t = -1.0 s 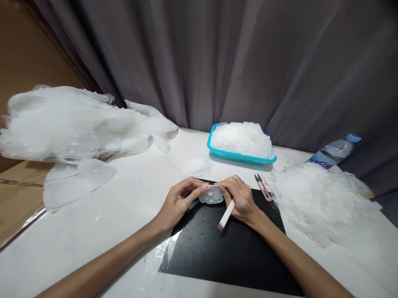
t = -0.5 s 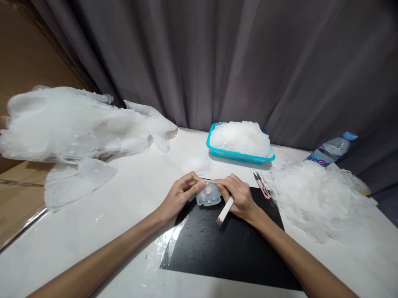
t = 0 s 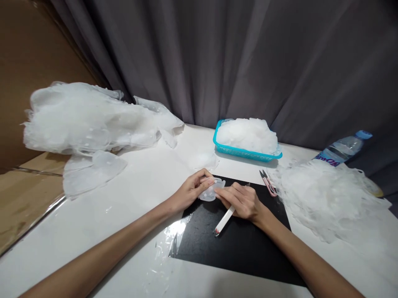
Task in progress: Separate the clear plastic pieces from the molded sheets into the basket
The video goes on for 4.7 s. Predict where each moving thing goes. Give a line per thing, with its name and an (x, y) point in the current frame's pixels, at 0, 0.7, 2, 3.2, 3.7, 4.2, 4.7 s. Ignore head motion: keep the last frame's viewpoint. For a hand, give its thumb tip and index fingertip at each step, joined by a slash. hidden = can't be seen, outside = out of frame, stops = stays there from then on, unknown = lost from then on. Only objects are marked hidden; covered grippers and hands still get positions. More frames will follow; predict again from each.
white craft knife: (228, 215) (246, 180) (223, 179) (235, 205) (230, 212) (233, 205) (229, 203)
small clear plastic piece: (210, 190) (229, 161) hidden hidden hidden hidden hidden
small clear plastic piece: hidden hidden (205, 162) (210, 193) (218, 191) (218, 186) (216, 188)
left hand: (215, 180)/(212, 186) (203, 172)/(197, 152) (197, 162)/(197, 165) (217, 183)/(217, 185) (217, 188)/(218, 189) (215, 182)/(214, 185) (216, 185)/(212, 186)
right hand: (218, 196)/(214, 190) (242, 162)/(240, 163) (215, 170)/(218, 163) (226, 183)/(221, 184) (223, 188)/(220, 186) (223, 186)/(223, 186) (219, 188)/(220, 185)

